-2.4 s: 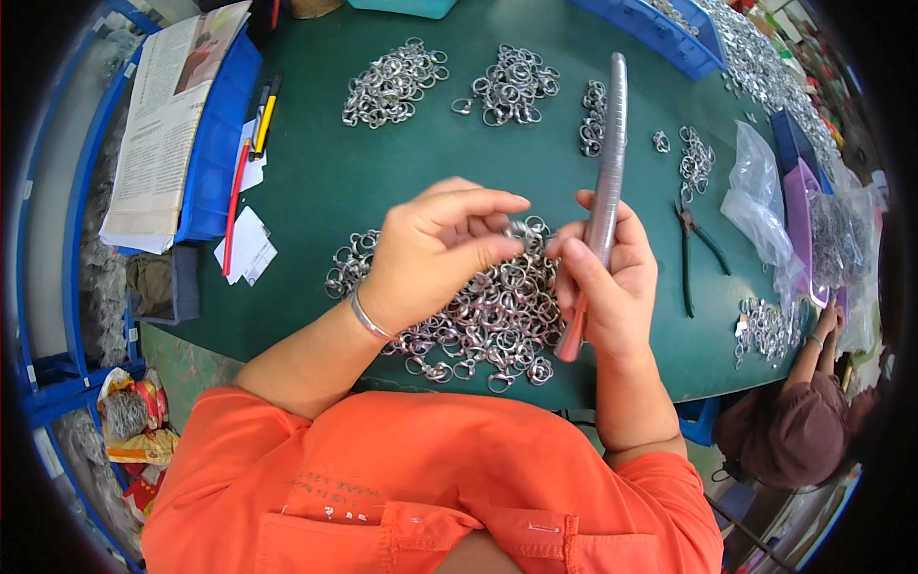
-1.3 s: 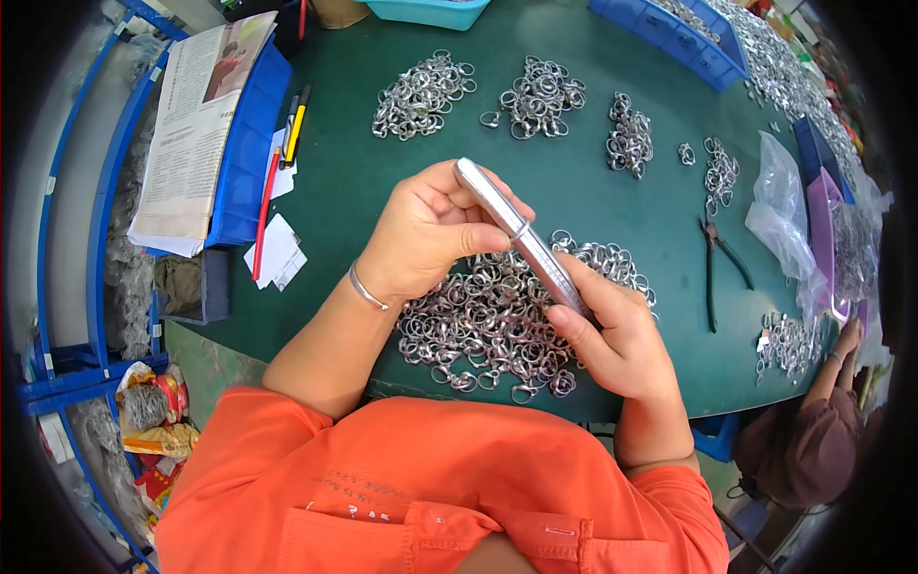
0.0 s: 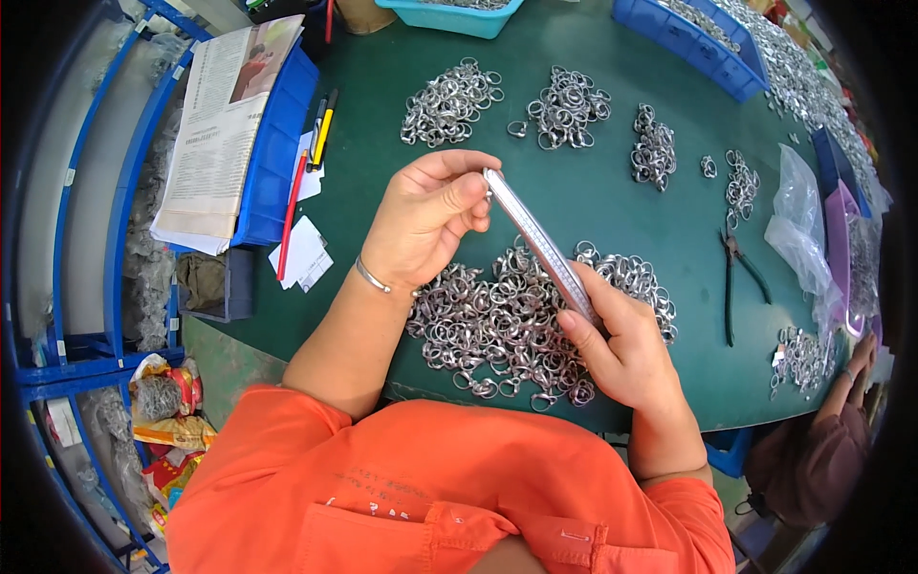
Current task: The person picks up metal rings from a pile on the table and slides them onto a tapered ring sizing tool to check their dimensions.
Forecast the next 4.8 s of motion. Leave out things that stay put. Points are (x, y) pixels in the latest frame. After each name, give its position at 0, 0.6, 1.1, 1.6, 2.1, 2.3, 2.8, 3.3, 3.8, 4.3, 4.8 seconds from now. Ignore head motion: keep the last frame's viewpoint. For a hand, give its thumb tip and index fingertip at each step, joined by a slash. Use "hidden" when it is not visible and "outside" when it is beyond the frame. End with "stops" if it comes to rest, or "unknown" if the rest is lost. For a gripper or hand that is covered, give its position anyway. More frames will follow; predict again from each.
tapered metal ring sizing stick: (552, 263) (554, 276) (580, 251) (597, 244) (625, 232) (616, 246) (607, 232) (640, 227) (647, 224) (635, 226) (625, 223)
silver metal ring: (488, 191) (533, 244) (561, 210) (431, 96) hidden hidden hidden hidden hidden hidden hidden
silver metal ring: hidden hidden hidden hidden hidden (556, 252) (569, 286) (570, 297) (572, 295) (566, 295) (563, 287)
left hand: (470, 176)/(489, 162) (525, 265)/(538, 194) (561, 216)/(569, 191) (442, 101)/(436, 77) (527, 232)/(523, 222) (541, 257)/(544, 242) (549, 295)/(556, 281) (540, 286)/(553, 274) (552, 295)/(563, 285) (548, 298)/(559, 274) (544, 290)/(550, 271)
right hand: (568, 315)/(570, 265) (570, 326)/(564, 270) (590, 308)/(575, 260) (592, 290)/(599, 242) (610, 259)/(611, 224) (587, 290)/(602, 237) (572, 290)/(588, 229) (576, 300)/(614, 226) (575, 306)/(614, 231) (580, 297)/(612, 229) (579, 293)/(605, 230)

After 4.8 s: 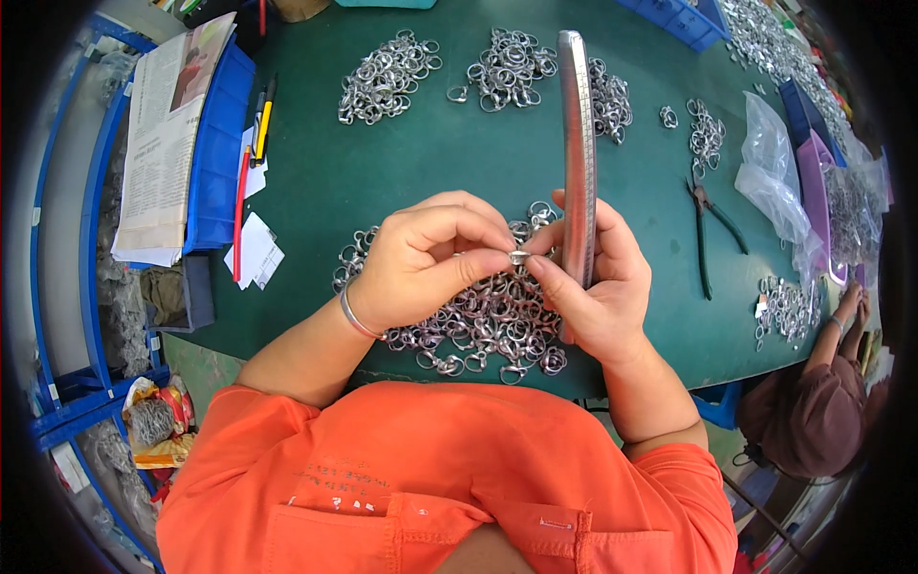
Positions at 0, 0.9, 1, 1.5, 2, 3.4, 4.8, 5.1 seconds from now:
tapered metal ring sizing stick: (579, 184) (500, 239) (498, 239) (503, 232) (490, 244) (526, 241) (555, 213) (559, 200)
silver metal ring: (518, 257) (456, 199) (451, 200) (383, 148) (397, 168) (491, 189) (349, 136) (349, 136)
silver metal ring: hidden hidden hidden hidden hidden hidden (503, 235) (513, 270)
left hand: (498, 262)/(502, 241) (445, 206)/(447, 153) (443, 217)/(453, 162) (365, 134)/(390, 122) (379, 146)/(406, 147) (487, 186)/(495, 170) (486, 259)/(484, 244) (499, 295)/(499, 266)
right hand: (537, 261)/(558, 192) (517, 294)/(512, 227) (517, 295)/(512, 226) (522, 288)/(521, 228) (515, 294)/(507, 232) (530, 291)/(516, 230) (532, 263)/(542, 195) (526, 269)/(540, 187)

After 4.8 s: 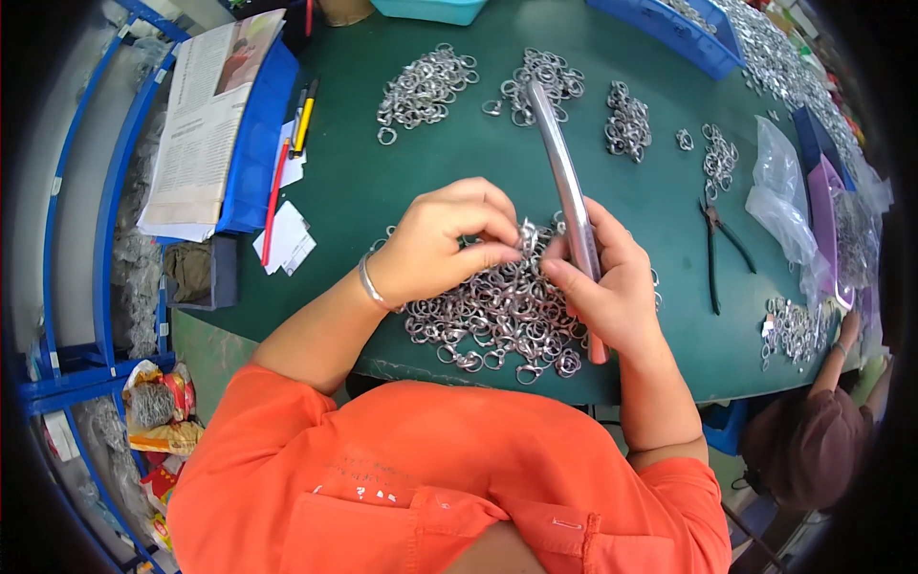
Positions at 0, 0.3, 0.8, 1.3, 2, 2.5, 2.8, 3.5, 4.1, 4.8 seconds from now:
tapered metal ring sizing stick: (575, 215) (580, 203) (570, 206) (556, 211) (573, 212) (576, 211) (569, 215) (584, 201) (542, 240) (525, 252)
silver metal ring: (526, 234) (534, 266) (540, 263) (544, 274) (544, 267) (541, 267) (539, 271) (543, 272) (462, 152) (530, 259)
left hand: (509, 256)/(509, 241) (520, 290)/(522, 261) (517, 277)/(521, 256) (518, 281)/(524, 262) (516, 272)/(522, 255) (515, 274)/(522, 260) (515, 271)/(522, 256) (521, 274)/(533, 245) (444, 150)/(453, 137) (512, 271)/(520, 207)
right hand: (553, 261)/(564, 199) (547, 265)/(562, 191) (544, 266)/(558, 198) (545, 271)/(550, 206) (557, 258)/(556, 207) (561, 253)/(561, 202) (553, 259)/(554, 207) (545, 264)/(568, 192) (544, 286)/(544, 234) (535, 296)/(535, 267)

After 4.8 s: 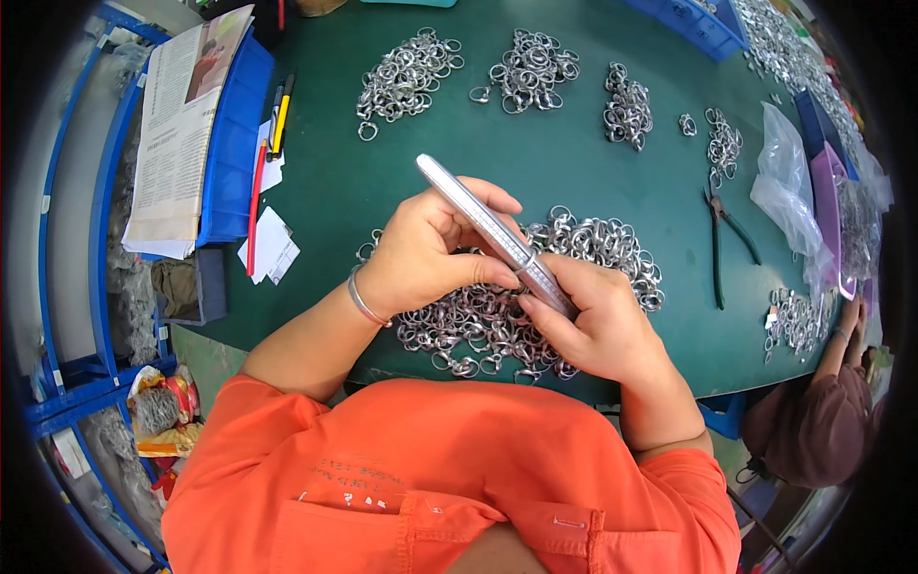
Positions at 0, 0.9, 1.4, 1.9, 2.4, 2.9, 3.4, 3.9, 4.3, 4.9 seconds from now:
tapered metal ring sizing stick: (519, 255) (501, 250) (549, 273) (710, 214) (635, 206) (598, 196) (598, 198) (615, 196) stops
silver metal ring: (525, 263) (478, 76) (698, 173) hidden hidden hidden hidden hidden hidden hidden
silver metal ring: hidden hidden hidden hidden (530, 237) (543, 251) (541, 260) (550, 248) (553, 238) (542, 253)
left hand: (506, 276)/(513, 207) (468, 61)/(479, 56) (715, 149)/(710, 148) (611, 149)/(604, 143) (520, 243)/(517, 238) (524, 265)/(529, 231) (516, 253)/(528, 215) (514, 248)/(525, 216) (526, 252)/(544, 214) (523, 254)/(530, 239)
right hand: (531, 302)/(531, 271) (513, 300)/(526, 287) (557, 315)/(586, 283) (672, 218)/(671, 190) (595, 236)/(599, 200) (549, 261)/(562, 215) (547, 269)/(560, 214) (560, 259)/(573, 213) stops

